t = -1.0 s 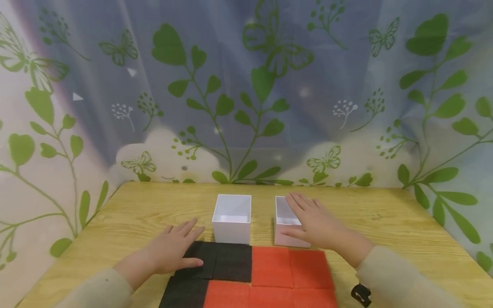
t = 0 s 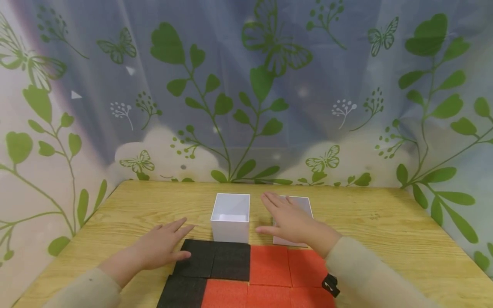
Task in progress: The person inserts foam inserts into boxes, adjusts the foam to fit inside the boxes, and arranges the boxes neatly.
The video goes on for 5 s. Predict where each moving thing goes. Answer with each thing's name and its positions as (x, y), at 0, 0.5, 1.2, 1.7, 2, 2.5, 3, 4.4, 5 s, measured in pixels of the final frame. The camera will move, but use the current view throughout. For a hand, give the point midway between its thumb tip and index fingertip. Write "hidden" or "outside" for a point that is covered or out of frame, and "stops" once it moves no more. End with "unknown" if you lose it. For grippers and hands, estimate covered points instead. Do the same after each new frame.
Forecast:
left hand: (197, 236) (199, 242) (202, 244) (201, 248) (203, 248) (205, 252) stops

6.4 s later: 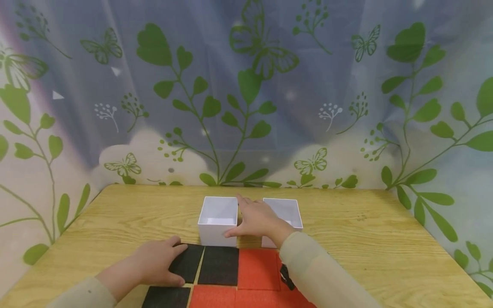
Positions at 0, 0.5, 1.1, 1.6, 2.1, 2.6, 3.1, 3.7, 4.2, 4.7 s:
black foam square: (183, 263) (179, 260) (179, 248) (173, 237) (179, 224) (195, 226) (201, 224) (204, 222) (206, 218) (208, 216)
left hand: (190, 260) (185, 261) (179, 246) (170, 235) (176, 226) (193, 227) (203, 227) (210, 227) (210, 224) (213, 221)

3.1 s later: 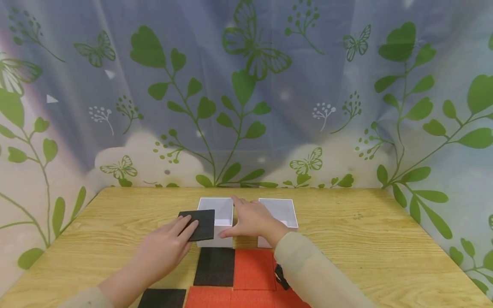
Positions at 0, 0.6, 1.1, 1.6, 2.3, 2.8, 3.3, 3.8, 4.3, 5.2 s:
black foam square: (196, 225) (199, 223) (201, 219) (203, 217) (206, 214) (209, 212) (210, 211) (214, 210) stops
left hand: (198, 228) (205, 227) (205, 225) (208, 221) (209, 220) (211, 219) (212, 218) (216, 215) (218, 216) (225, 226)

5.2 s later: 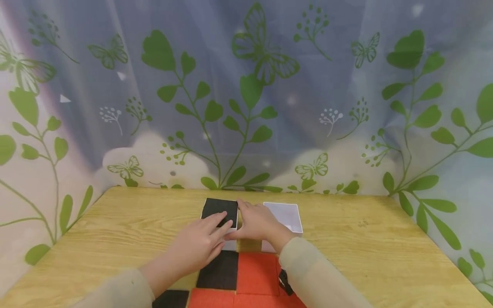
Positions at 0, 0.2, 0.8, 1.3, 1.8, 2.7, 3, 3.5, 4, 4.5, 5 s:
left hand: (230, 229) (232, 231) (234, 232) (223, 233) (219, 237) (215, 205) (212, 202) (213, 203) (213, 206) (207, 207) (208, 209)

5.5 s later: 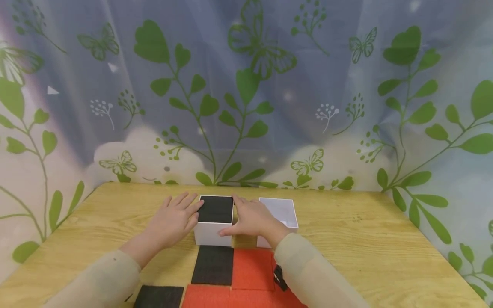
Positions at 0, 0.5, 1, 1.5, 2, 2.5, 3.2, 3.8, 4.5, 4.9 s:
left hand: (204, 207) (225, 227) (229, 227) (228, 227) (228, 224) (225, 202) (228, 217) (229, 226) (220, 204) (215, 198)

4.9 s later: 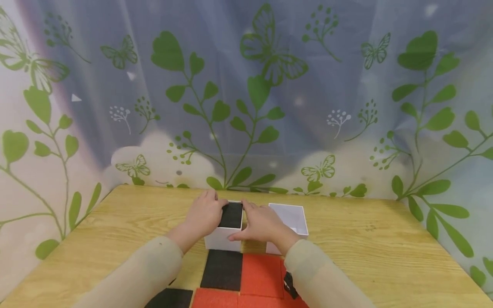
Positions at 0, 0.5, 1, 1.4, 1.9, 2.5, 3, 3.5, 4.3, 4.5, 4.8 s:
left hand: (225, 201) (216, 201) (214, 201) (209, 208) (209, 212) (209, 213) (209, 213) (210, 212) (235, 226) (235, 226) (235, 221)

